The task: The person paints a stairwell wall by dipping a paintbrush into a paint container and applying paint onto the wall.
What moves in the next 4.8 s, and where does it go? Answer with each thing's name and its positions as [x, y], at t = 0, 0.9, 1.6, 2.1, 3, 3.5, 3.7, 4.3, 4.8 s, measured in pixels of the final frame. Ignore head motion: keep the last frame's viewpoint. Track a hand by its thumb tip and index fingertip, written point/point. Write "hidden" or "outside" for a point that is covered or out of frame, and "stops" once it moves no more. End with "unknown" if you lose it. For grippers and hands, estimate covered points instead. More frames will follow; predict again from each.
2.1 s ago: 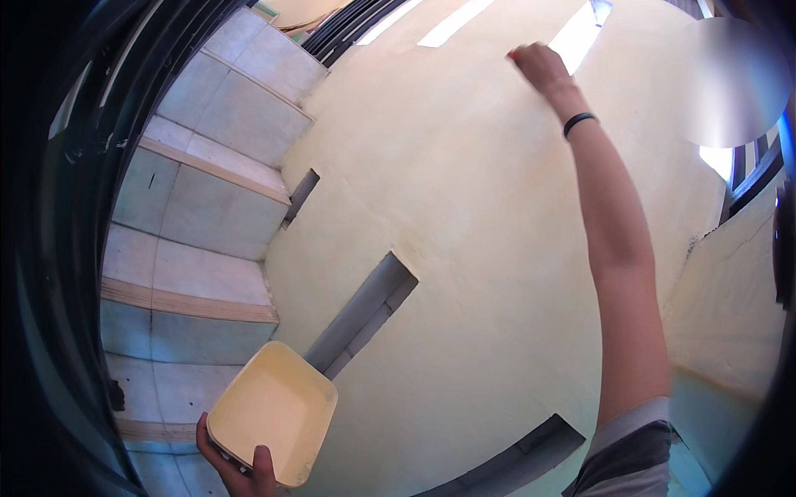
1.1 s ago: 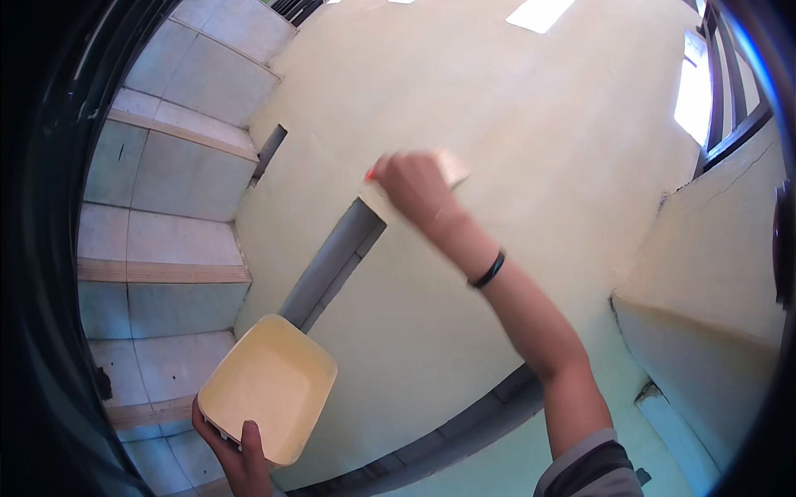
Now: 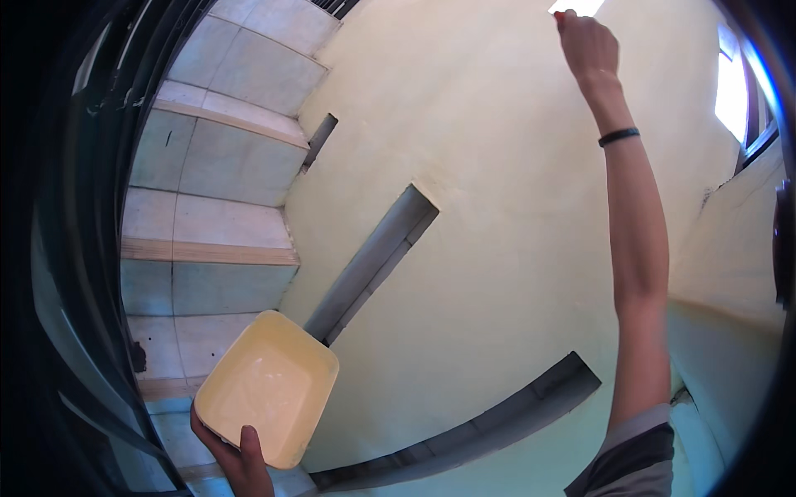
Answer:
yellow plastic paint container: [266, 389] [276, 391] [266, 432] [247, 441] [275, 455] [280, 463] [273, 464] [232, 479] [251, 492]
paintbrush with orange-tipped handle: [563, 20] [484, 93] [566, 110] [532, 159] [460, 151] [523, 84] [418, 236] [321, 440] [348, 469]
left hand: [248, 427]/[205, 396] [259, 425]/[215, 404] [250, 472]/[205, 447] [221, 484]/[182, 452] [261, 495]/[208, 465] [270, 496]/[222, 472] [260, 496]/[215, 473] outside/[185, 491] outside
right hand: [558, 19]/[574, 36] [438, 88]/[435, 90] [533, 87]/[538, 90] [533, 102]/[541, 126] [400, 149]/[408, 143] [515, 78]/[525, 86] [362, 260]/[368, 252] [323, 425]/[327, 429] [379, 464]/[359, 465]

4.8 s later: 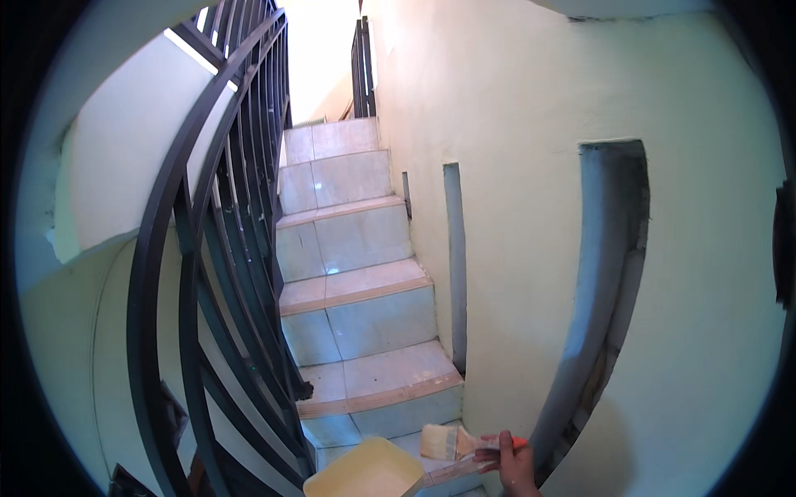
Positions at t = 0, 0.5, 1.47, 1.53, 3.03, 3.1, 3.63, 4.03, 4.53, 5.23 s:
yellow plastic paint container: [364, 475] [404, 496] outside outside outside outside outside outside outside outside
paintbrush with orange-tipped handle: [468, 444] [477, 477] outside outside outside outside outside outside outside outside
left hand: outside/[316, 492] outside outside outside outside outside outside outside outside outside
right hand: [505, 433]/[485, 441] [508, 476]/[490, 475] outside outside outside outside outside unknown

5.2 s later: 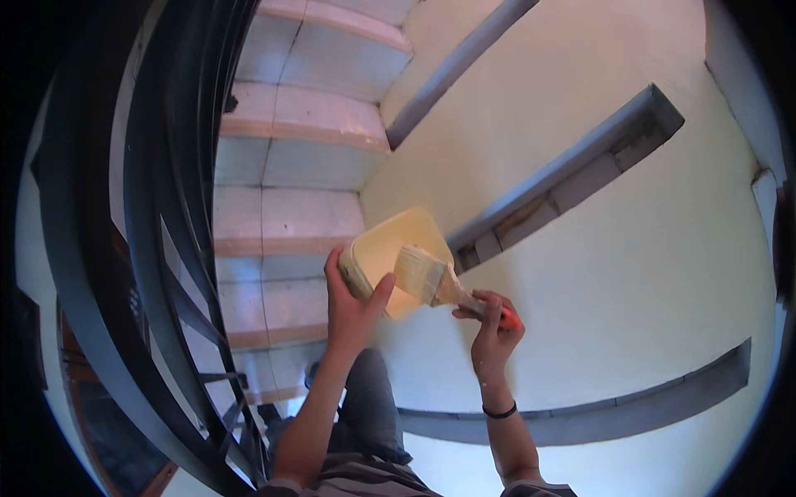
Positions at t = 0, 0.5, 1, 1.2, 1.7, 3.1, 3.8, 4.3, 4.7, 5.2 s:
yellow plastic paint container: [396, 261] [388, 254] [382, 191] [337, 221] [301, 245] [290, 246] [286, 251] stops
paintbrush with orange-tipped handle: [445, 287] [444, 272] [495, 149] [481, 168] [483, 148] [551, 111] [509, 98] [433, 185] [487, 145] [523, 41]
left hand: [388, 277]/[343, 250] [382, 264]/[337, 243] [378, 199]/[329, 190] [335, 234]/[287, 224] [290, 271]/[245, 257] [273, 275]/[229, 259] [266, 282]/[229, 264] unknown
right hand: [498, 297]/[478, 294] [498, 280]/[475, 279] [523, 140]/[511, 148] [491, 147]/[494, 162] [444, 152]/[448, 150] [536, 83]/[546, 96] [493, 104]/[505, 117] [430, 188]/[438, 195] [444, 147]/[448, 145] [513, 45]/[524, 59]

